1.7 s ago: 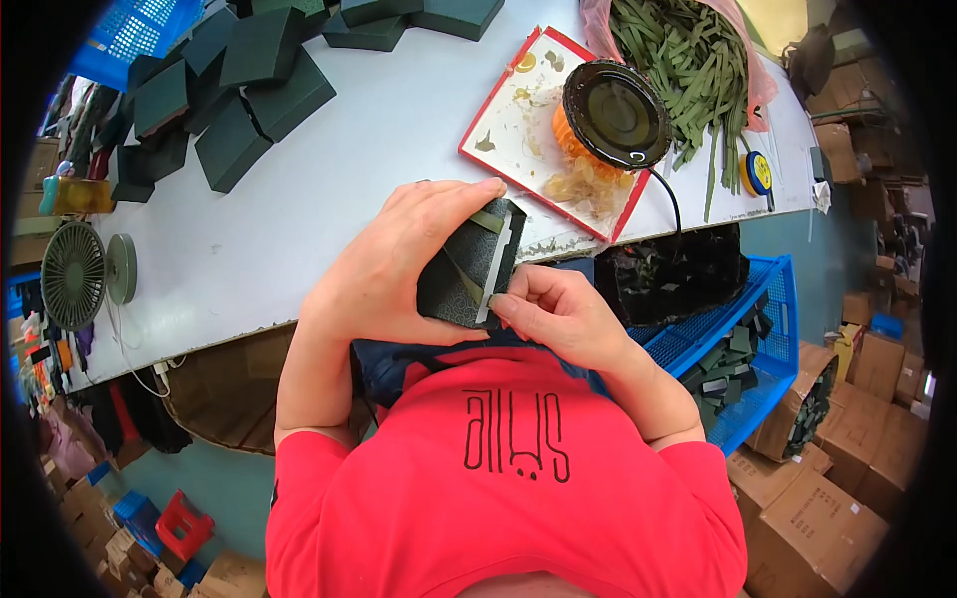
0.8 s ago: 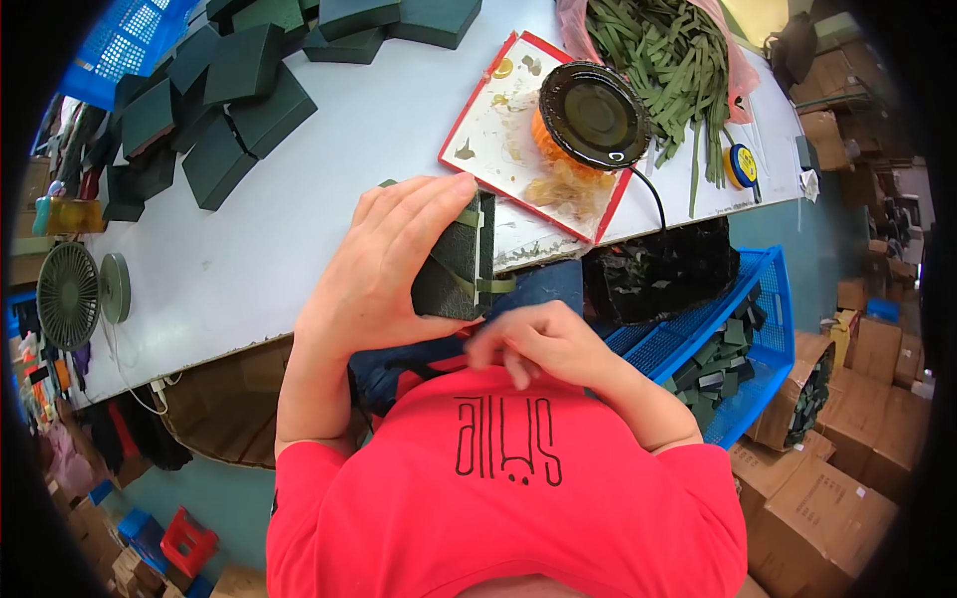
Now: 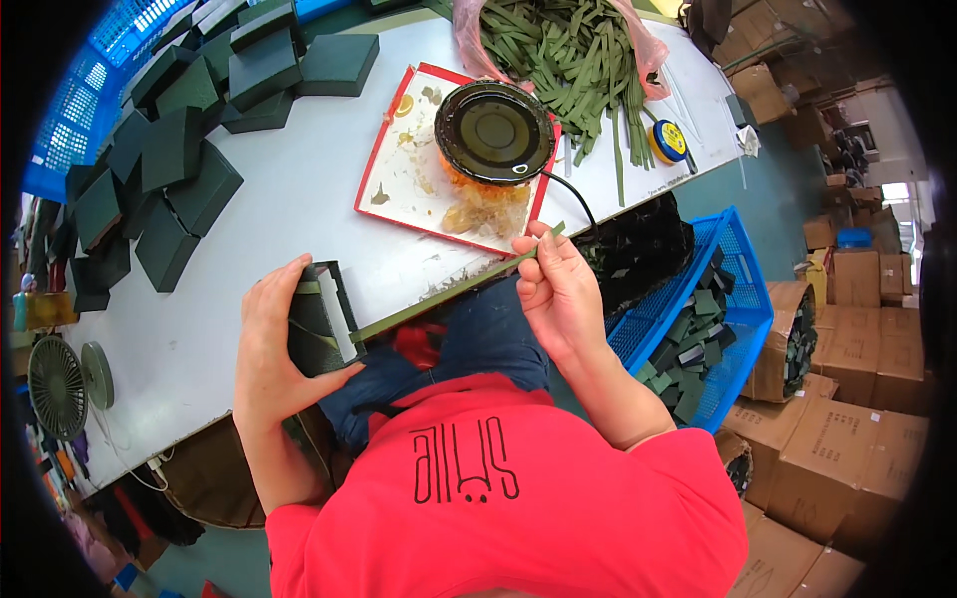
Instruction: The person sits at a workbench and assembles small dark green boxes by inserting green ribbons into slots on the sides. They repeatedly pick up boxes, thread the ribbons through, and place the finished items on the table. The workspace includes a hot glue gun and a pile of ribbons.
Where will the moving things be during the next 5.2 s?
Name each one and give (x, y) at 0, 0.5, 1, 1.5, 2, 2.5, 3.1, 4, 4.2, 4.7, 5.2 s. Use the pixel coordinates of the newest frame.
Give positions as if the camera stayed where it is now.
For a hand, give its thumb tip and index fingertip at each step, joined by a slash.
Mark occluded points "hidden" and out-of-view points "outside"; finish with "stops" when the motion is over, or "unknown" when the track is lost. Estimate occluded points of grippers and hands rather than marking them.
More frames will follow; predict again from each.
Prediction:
dark green box: (320, 318) (382, 314) (388, 314) (395, 328) (396, 338) (404, 349) (403, 345) (376, 322) (365, 321) (183, 366) (164, 402)
green ribbon: (453, 292) (485, 280) (490, 280) (483, 360) (481, 362) (463, 353) (449, 350) (457, 273) (432, 288) (188, 290) (157, 330)
left hand: (346, 362)/(303, 262) (395, 360)/(381, 252) (400, 361)/(389, 251) (415, 379)/(403, 255) (417, 383)/(410, 265) (409, 378)/(426, 283) (410, 375)/(420, 274) (396, 355)/(384, 252) (383, 356)/(365, 250) (201, 365)/(159, 336) (217, 313)/(186, 274)
right hand: (552, 235)/(529, 226) (541, 185)/(526, 196) (537, 177)/(531, 193) (468, 287)/(470, 299) (436, 297)/(450, 312) (436, 296)/(442, 310) (435, 291)/(450, 278) (494, 266)/(488, 274) (669, 221)/(638, 245) (652, 180)/(652, 179) (641, 199)/(640, 210)

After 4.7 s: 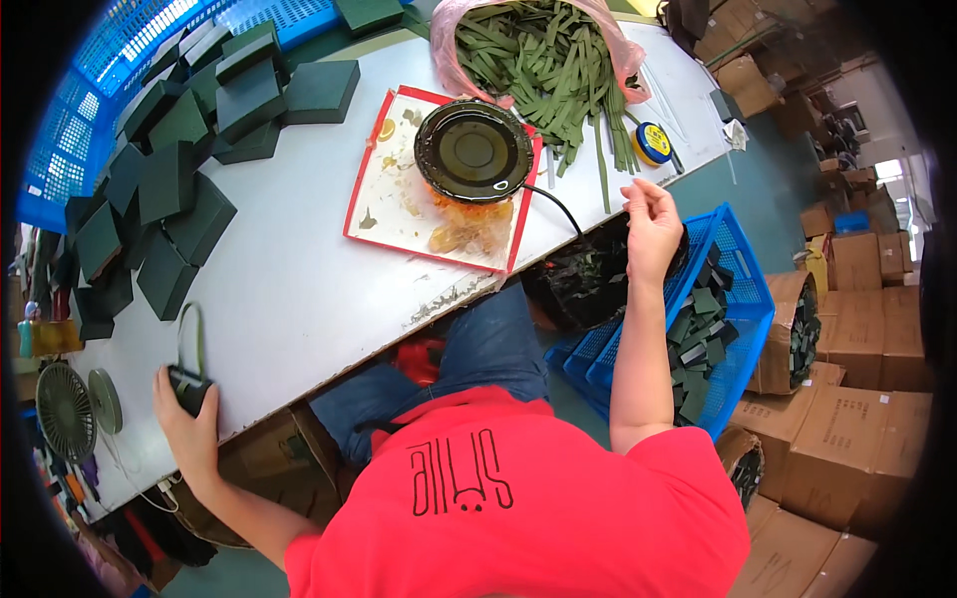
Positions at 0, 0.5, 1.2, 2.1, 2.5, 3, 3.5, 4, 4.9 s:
dark green box: (188, 390) (172, 426) stops
green ribbon: (190, 317) (164, 356) stops
dark green box: (166, 277) (166, 277) (166, 277) (166, 277) (166, 277) (201, 272) (224, 336) stops
left hand: (206, 388)/(164, 361) (218, 339)/(187, 303) (535, 338)/(537, 331) (414, 312)/(412, 285) (230, 245)/(176, 230) (235, 272)/(192, 252) (312, 298)/(279, 277) (508, 352)/(507, 335) (477, 371)/(472, 353)
right hand: (636, 186)/(637, 185) (628, 205)/(628, 217) (533, 350)/(523, 330) (634, 198)/(637, 208) (606, 203)/(623, 199) (647, 188)/(645, 175) (631, 217)/(632, 197) (515, 322)/(504, 291) (491, 309)/(480, 307)

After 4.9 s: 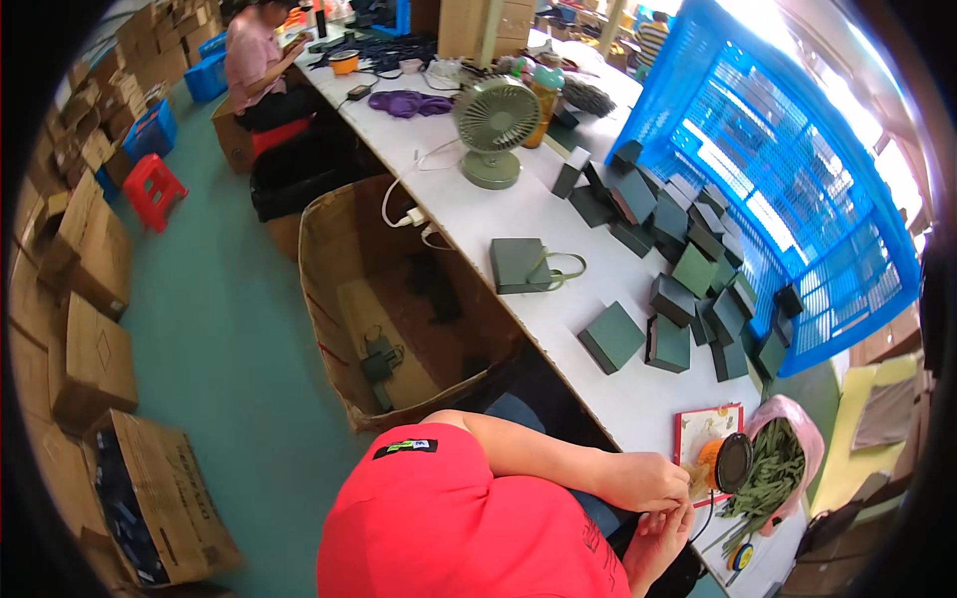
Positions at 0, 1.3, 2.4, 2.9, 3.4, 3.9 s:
dark green box: (612, 336) (612, 336) (612, 336) (615, 380) (637, 427) (637, 433)
green ribbon: (719, 538) (719, 538) (719, 538) (719, 538) (712, 531) (675, 510)
left hand: (671, 510)/(675, 504) (651, 514)/(654, 513) (610, 415)/(632, 415) (583, 395)/(638, 356) (601, 442)/(659, 410) (600, 447)/(661, 418)
right hand: (687, 505)/(678, 500) (665, 510)/(655, 499) (683, 554)/(685, 552) (703, 561)/(709, 550) (694, 546)/(700, 543) (683, 514)/(681, 504)

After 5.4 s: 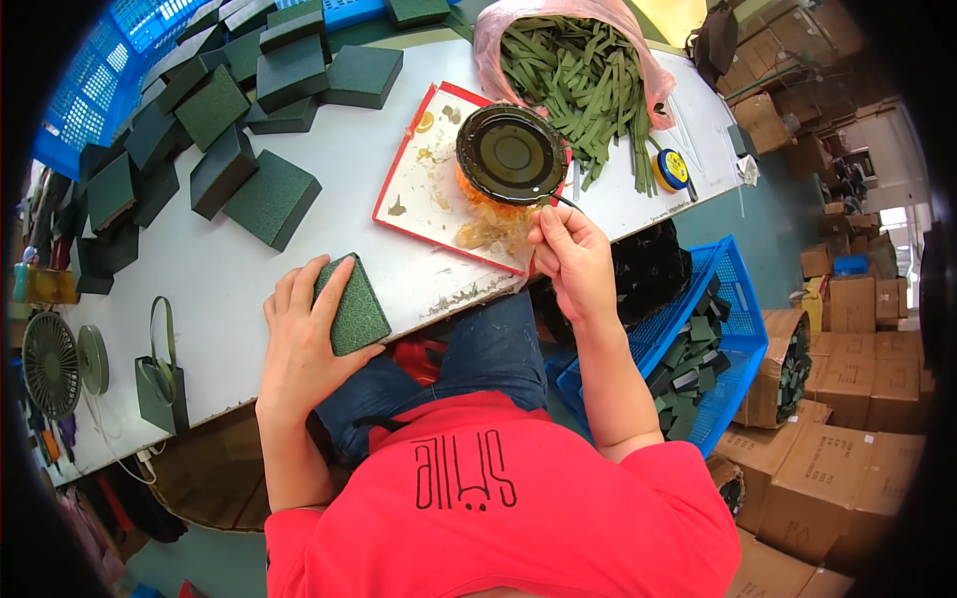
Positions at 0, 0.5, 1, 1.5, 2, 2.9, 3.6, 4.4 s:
dark green box: hidden (354, 306) (371, 313) (390, 338) (402, 351) (382, 332) (376, 328) hidden
green ribbon: (544, 224) (534, 222) (504, 280) (432, 363) (448, 348) (472, 324) (480, 302) (485, 290)
right hand: (548, 209)/(534, 217) (540, 203)/(530, 217) (510, 283)/(504, 293) (435, 367)/(448, 378) (431, 370)/(456, 384) (526, 292)/(502, 280) (575, 231)/(559, 231) (552, 201)/(545, 209)

